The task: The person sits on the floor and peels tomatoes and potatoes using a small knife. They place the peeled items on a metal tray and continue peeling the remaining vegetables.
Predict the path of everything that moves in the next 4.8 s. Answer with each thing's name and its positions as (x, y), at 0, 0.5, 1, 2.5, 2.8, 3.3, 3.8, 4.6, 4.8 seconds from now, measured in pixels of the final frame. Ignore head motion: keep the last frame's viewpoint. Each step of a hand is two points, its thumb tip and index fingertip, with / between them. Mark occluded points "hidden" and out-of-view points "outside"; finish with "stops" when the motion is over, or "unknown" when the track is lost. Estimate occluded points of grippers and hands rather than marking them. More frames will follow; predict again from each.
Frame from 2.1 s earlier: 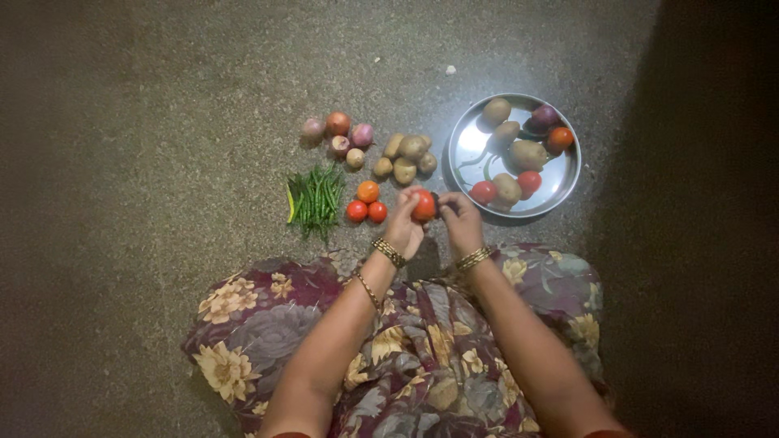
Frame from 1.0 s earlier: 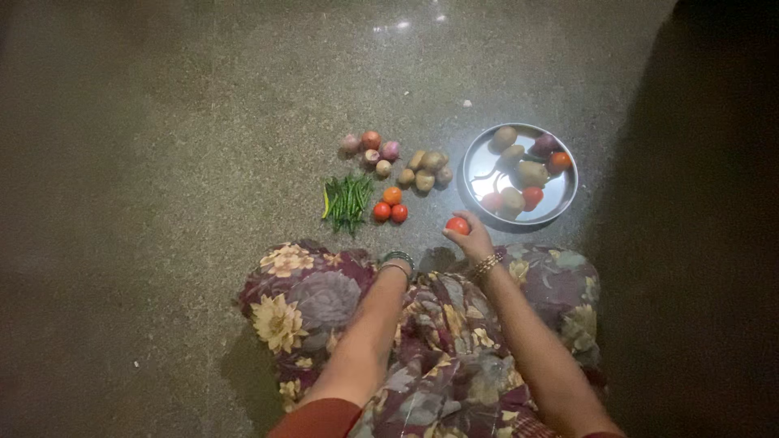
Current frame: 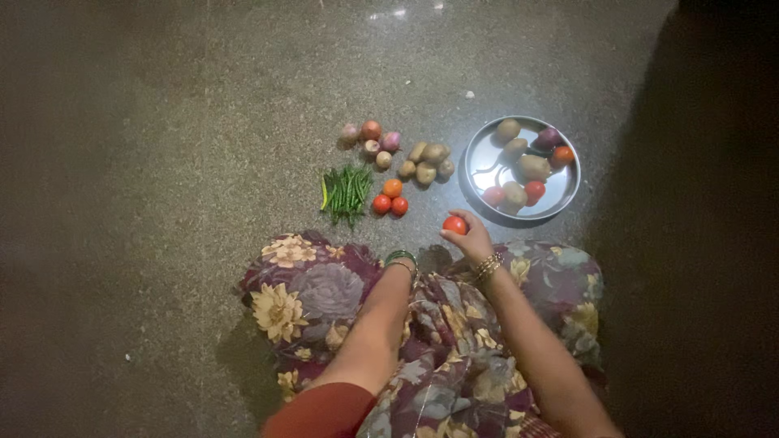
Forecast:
red tomato: (454, 226) (456, 224) (458, 217) (435, 200) (432, 204) (429, 205) (442, 207) stops
small dark cloth: hidden hidden hidden hidden hidden (413, 236) (475, 202) (441, 204) (439, 207)
left hand: (442, 253)/(439, 259) (442, 251)/(439, 259) (435, 223)/(427, 225) (426, 195)/(431, 189) (424, 195)/(426, 190) (430, 198)/(427, 191) (436, 201)/(440, 194) (431, 197)/(435, 194) (432, 198)/(433, 192)
right hand: (441, 234)/(450, 215) (444, 232)/(452, 212) (445, 225)/(454, 206) (444, 210)/(441, 204) (429, 249)/(414, 244) (409, 260)/(393, 241) (473, 207)/(474, 189) (437, 218)/(438, 211) (441, 219)/(441, 211)

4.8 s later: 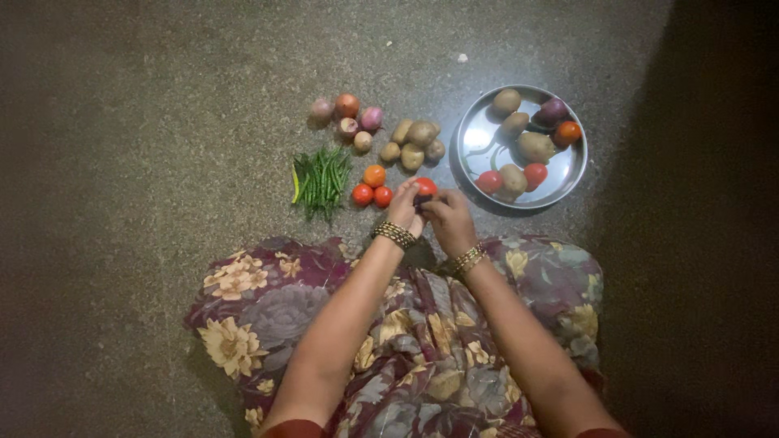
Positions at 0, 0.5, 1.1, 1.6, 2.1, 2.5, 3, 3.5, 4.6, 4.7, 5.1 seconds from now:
red tomato: (424, 190) (436, 204) (424, 192) (425, 194) (431, 198) (424, 190) (442, 204) (426, 191) (435, 199) (430, 196) (423, 192)
small dark cloth: (424, 201) (439, 190) (426, 196) (443, 195) (446, 188) (421, 204) (455, 192) (424, 199) (448, 192) (444, 192) (432, 197)
left hand: (417, 183)/(419, 176) (433, 190)/(439, 181) (415, 183)/(421, 181) (414, 182)/(422, 178) (424, 186)/(431, 182) (412, 182)/(417, 177) (434, 192)/(441, 188) (412, 181)/(424, 180) (427, 187)/(430, 185) (421, 185)/(426, 183) (409, 182)/(417, 179)
right hand: (425, 214)/(425, 206) (448, 193)/(447, 186) (429, 208)/(431, 200) (447, 201)/(447, 191) (451, 195)/(449, 185) (429, 210)/(430, 201) (454, 193)/(451, 187) (426, 212)/(424, 206) (454, 193)/(449, 191) (448, 196)/(448, 191) (431, 209)/(432, 203)

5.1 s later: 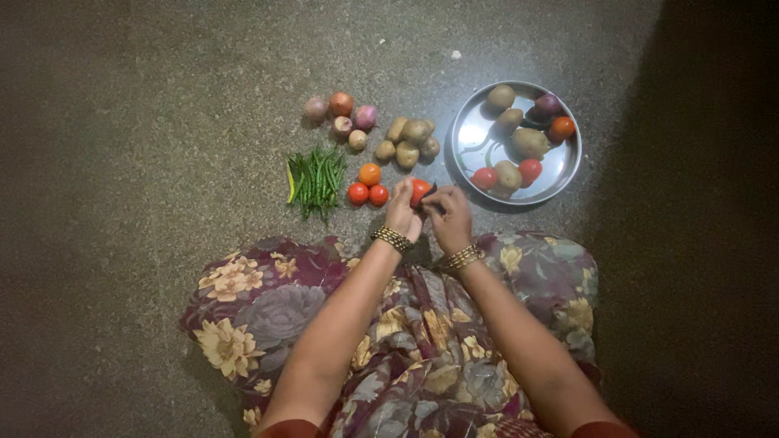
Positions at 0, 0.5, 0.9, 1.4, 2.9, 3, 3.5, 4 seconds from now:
red tomato: (419, 191) (436, 205) (429, 199) (413, 190) (430, 205) (438, 211) (424, 205) hidden
small dark cloth: (427, 196) (445, 191) (439, 190) (418, 198) hidden hidden hidden hidden
left hand: (405, 181)/(412, 178) (428, 194)/(434, 190) (425, 190)/(422, 184) (397, 181)/(413, 179) (424, 195)/(431, 191) (434, 201)/(439, 196) (413, 194)/(419, 193) (415, 196)/(433, 193)
right hand: (426, 207)/(428, 201) (450, 188)/(443, 186) (447, 193)/(437, 183) (420, 211)/(416, 203) (441, 194)/(433, 186) (452, 186)/(436, 185) (428, 202)/(426, 185) (430, 200)/(425, 190)

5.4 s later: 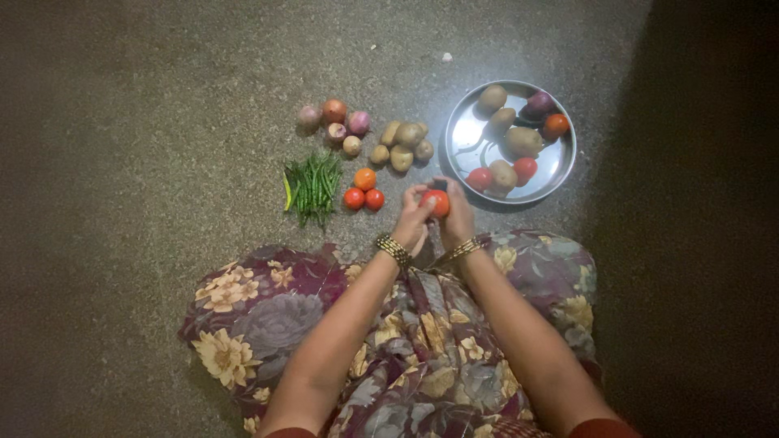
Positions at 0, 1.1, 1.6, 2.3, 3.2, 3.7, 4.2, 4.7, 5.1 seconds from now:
red tomato: (436, 203) (428, 205) (422, 195) (414, 189) (407, 185) (428, 201) (411, 186) (431, 199) (415, 189)
small dark cloth: (439, 186) (432, 186) (439, 186) (413, 200) (412, 200) (438, 185) (413, 199) (441, 186) (420, 190)
left hand: (430, 198)/(427, 189) (425, 198)/(418, 190) (410, 186)/(418, 178) (398, 181)/(408, 174) (391, 181)/(401, 171) (423, 193)/(428, 182) (394, 179)/(404, 173) (422, 193)/(428, 183) (403, 180)/(410, 175)
right hand: (455, 182)/(435, 177) (445, 187)/(428, 185) (441, 194)/(442, 188) (415, 214)/(412, 206) (418, 209)/(417, 200) (445, 188)/(440, 181) (421, 210)/(417, 200) (445, 190)/(440, 181) (429, 200)/(423, 193)

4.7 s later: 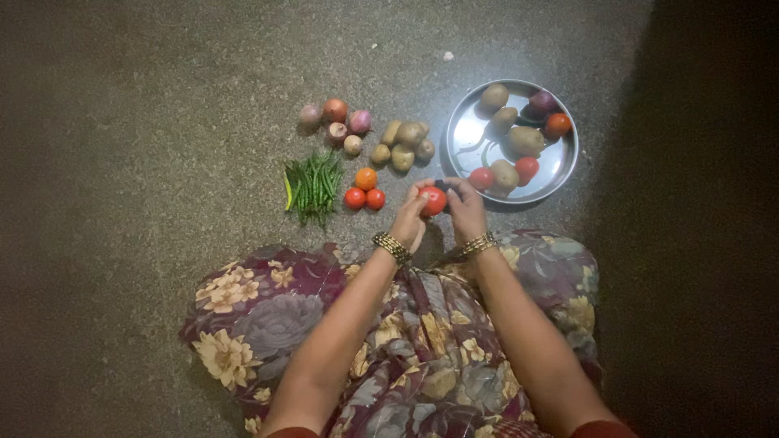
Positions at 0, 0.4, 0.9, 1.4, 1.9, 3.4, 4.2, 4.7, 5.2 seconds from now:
red tomato: (432, 200) (417, 190) (431, 213) (426, 211) (415, 211) (385, 187) stops
small dark cloth: (443, 186) (422, 191) (430, 199) (437, 205) (424, 200) (539, 130) hidden hidden (413, 207)
brown oval potato: (494, 97) (494, 97) (494, 97) (494, 97) (494, 97) (494, 97) (499, 100) (461, 136) (414, 181)
left hand: (424, 194)/(429, 183) (404, 180)/(411, 176) (429, 196)/(429, 185) (430, 199)/(414, 182) (378, 173)/(365, 163) (441, 276)/(447, 275) (450, 270)/(444, 261) (448, 251)/(429, 255) (395, 174)/(415, 183)
right hand: (447, 190)/(442, 182) (431, 200)/(425, 193) (433, 196)/(430, 192) (427, 211)/(433, 193) (409, 219)/(418, 195) (524, 142)/(535, 134) (483, 119)/(473, 114) (515, 111)/(509, 112) (433, 204)/(411, 187)

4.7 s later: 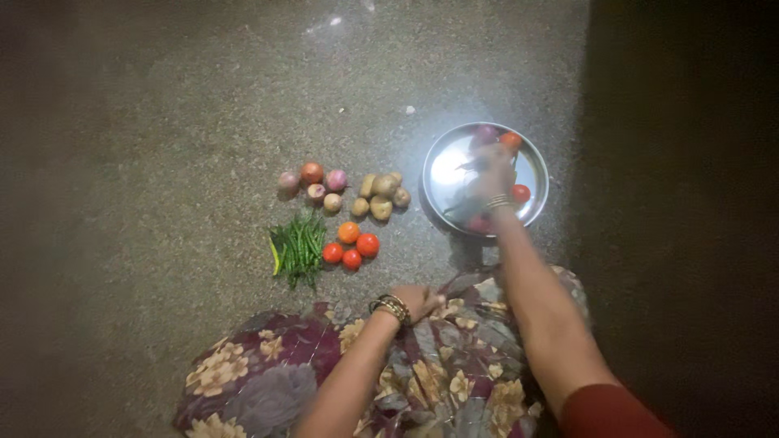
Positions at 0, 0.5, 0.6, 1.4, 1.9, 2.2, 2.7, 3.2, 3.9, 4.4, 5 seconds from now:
small dark cloth: hidden (391, 268) (394, 264) (429, 228) (404, 238) (420, 231) (418, 229) (417, 228) (394, 242) (398, 249) (408, 229)
brown oval potato: (431, 191) (388, 244) (379, 253) (405, 253) (400, 256) (409, 251) (387, 237) (405, 250) (389, 237) (394, 241) (401, 244)
left hand: (440, 302)/(423, 307) (375, 233)/(395, 239) (367, 232)/(384, 235) (401, 240)/(400, 230) (399, 241)/(398, 219) (405, 240)/(407, 228) (382, 231)/(391, 218) (401, 237)/(405, 226) (380, 227)/(391, 220) (386, 229)/(401, 222) (400, 229)/(400, 222)
right hand: (483, 156)/(478, 158) (411, 262)/(386, 249) (407, 266)/(382, 250) (427, 225)/(425, 214) (412, 240)/(407, 228) (418, 230)/(417, 221) (385, 265)/(381, 257) (421, 226)/(417, 229) (395, 254)/(390, 246) (402, 248)/(400, 238) (414, 233)/(411, 223)

